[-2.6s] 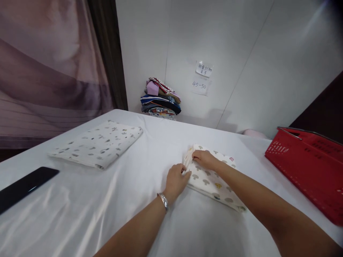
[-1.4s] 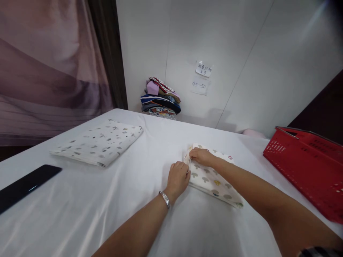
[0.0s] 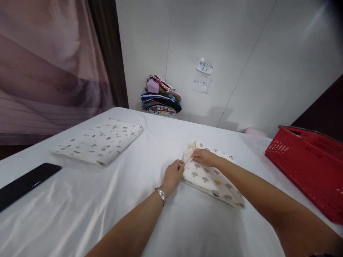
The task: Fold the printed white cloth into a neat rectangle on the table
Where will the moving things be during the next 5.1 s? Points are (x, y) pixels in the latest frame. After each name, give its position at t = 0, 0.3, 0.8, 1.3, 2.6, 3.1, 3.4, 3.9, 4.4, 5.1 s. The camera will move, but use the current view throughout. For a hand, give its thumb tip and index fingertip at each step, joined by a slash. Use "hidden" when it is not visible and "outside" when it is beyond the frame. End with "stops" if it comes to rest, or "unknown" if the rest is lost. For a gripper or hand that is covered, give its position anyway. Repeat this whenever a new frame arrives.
left hand: (183, 165)/(185, 164) (186, 167)/(186, 171) (183, 168)/(185, 172) (184, 166)/(184, 171) (188, 173)/(186, 174) (189, 169)/(183, 175) (186, 170)/(183, 175) (184, 170)/(182, 175) (184, 169)/(182, 175) (185, 169)/(184, 164)
right hand: (194, 158)/(190, 160) (193, 158)/(190, 161) (193, 159)/(189, 161) (191, 158)/(186, 161) (197, 154)/(193, 154) (197, 148)/(194, 148) (196, 145)/(192, 145) (193, 145)/(191, 145) (189, 150)/(189, 145) (223, 171)/(225, 162)

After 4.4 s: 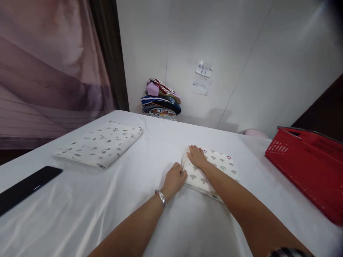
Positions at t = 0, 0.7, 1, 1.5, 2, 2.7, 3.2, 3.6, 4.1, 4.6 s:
white mushroom-print cloth: (209, 173) (211, 173) (211, 172) (212, 174) (214, 172) (205, 181) (204, 180) (202, 178) (203, 178) (204, 181)
left hand: (184, 172)/(181, 177) (184, 171)/(184, 167) (189, 179)/(187, 172) (194, 183)/(190, 181) (191, 155)/(188, 149) (185, 184)/(184, 173) (197, 184)/(194, 170) stops
right hand: (188, 152)/(189, 147) (222, 173)/(225, 163) (227, 172)/(230, 161) (195, 179)/(192, 170) (196, 202)/(190, 187) (231, 224)/(214, 204) (235, 190)/(229, 180) (224, 165)/(221, 158) (225, 165)/(220, 161) (225, 163)/(222, 159)

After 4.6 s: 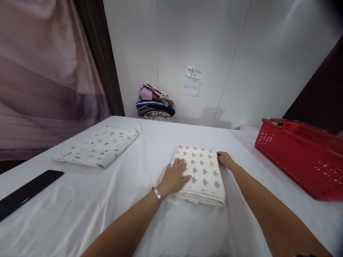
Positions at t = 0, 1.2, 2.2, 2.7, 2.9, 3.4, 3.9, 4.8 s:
white mushroom-print cloth: (197, 173) (194, 173) (197, 174) (196, 172) (196, 172) (197, 170) (195, 170) (176, 168)
left hand: (189, 176)/(187, 164) (174, 168)/(170, 173) (182, 147)/(179, 152) (181, 145)/(178, 152) (181, 144)/(179, 151) (192, 151)/(189, 144) (191, 155)/(189, 148) (159, 163)/(151, 157)
right hand: (217, 155)/(214, 153) (185, 196)/(182, 180) (175, 195)/(167, 183) (175, 198)/(166, 184) (174, 197)/(166, 183) (175, 196)/(167, 181) (199, 189)/(192, 179) (202, 184)/(200, 174)

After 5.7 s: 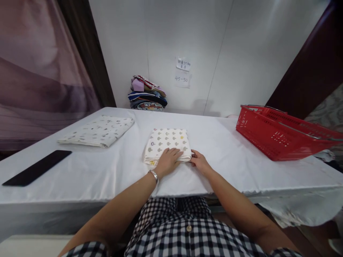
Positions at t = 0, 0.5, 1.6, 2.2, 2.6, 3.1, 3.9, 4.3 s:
left hand: (180, 161)/(183, 153) (179, 160)/(184, 155) (189, 160)/(189, 154) (188, 160)/(190, 157) (189, 158)/(189, 159) (189, 157)/(188, 160) (186, 155)/(187, 157) (186, 158)/(188, 159)
right hand: (189, 160)/(187, 151) (191, 155)/(190, 149) (193, 158)/(188, 156) (192, 161)/(189, 158) stops

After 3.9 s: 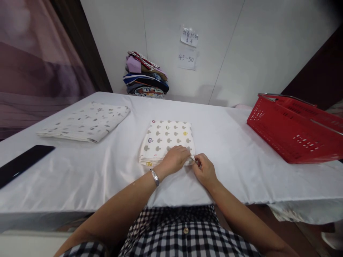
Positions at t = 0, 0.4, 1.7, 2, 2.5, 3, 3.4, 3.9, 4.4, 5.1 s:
left hand: (189, 157)/(190, 159) (189, 161)/(191, 161) (148, 157)/(156, 155) (136, 161)/(147, 152) (136, 162)/(146, 152) (134, 162)/(139, 151) (144, 169)/(148, 170) (146, 164)/(146, 166) (147, 159)/(149, 160) (136, 149)/(136, 149)
right hand: (195, 162)/(193, 161) (195, 161)/(193, 161) (192, 165)/(191, 162) (192, 163)/(190, 158) (189, 163)/(185, 161) (183, 162)/(177, 159) (163, 157)/(158, 158) (159, 159)/(156, 157) (157, 160)/(151, 157) (158, 162)/(148, 158)

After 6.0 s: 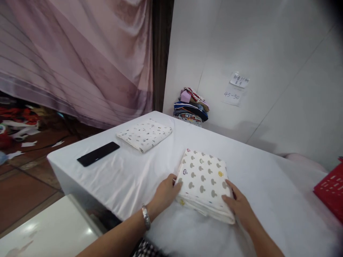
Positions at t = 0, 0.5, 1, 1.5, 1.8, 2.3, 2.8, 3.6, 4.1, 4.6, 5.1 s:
white mushroom-print cloth: (204, 181) (216, 182) (217, 180) (216, 178) (216, 177) (213, 178) (211, 182) (211, 185) (214, 181) (217, 181) (220, 184)
left hand: (181, 184)/(180, 182) (182, 174)/(183, 169) (186, 164)/(190, 157) (183, 161)/(189, 157) (190, 179)/(202, 173) (199, 209)/(220, 201) (208, 213)/(221, 201) (209, 211)/(220, 200) (191, 178)/(203, 171) (193, 178)/(200, 175) (204, 193)/(209, 189)
right hand: (226, 192)/(227, 180) (217, 194)/(214, 180) (214, 213)/(204, 196) (217, 216)/(204, 198) (212, 217)/(205, 198) (218, 170)/(219, 161) (217, 164)/(219, 157) (207, 156)/(209, 150) (214, 183)/(211, 173) (222, 224)/(218, 206) (223, 217)/(217, 210)

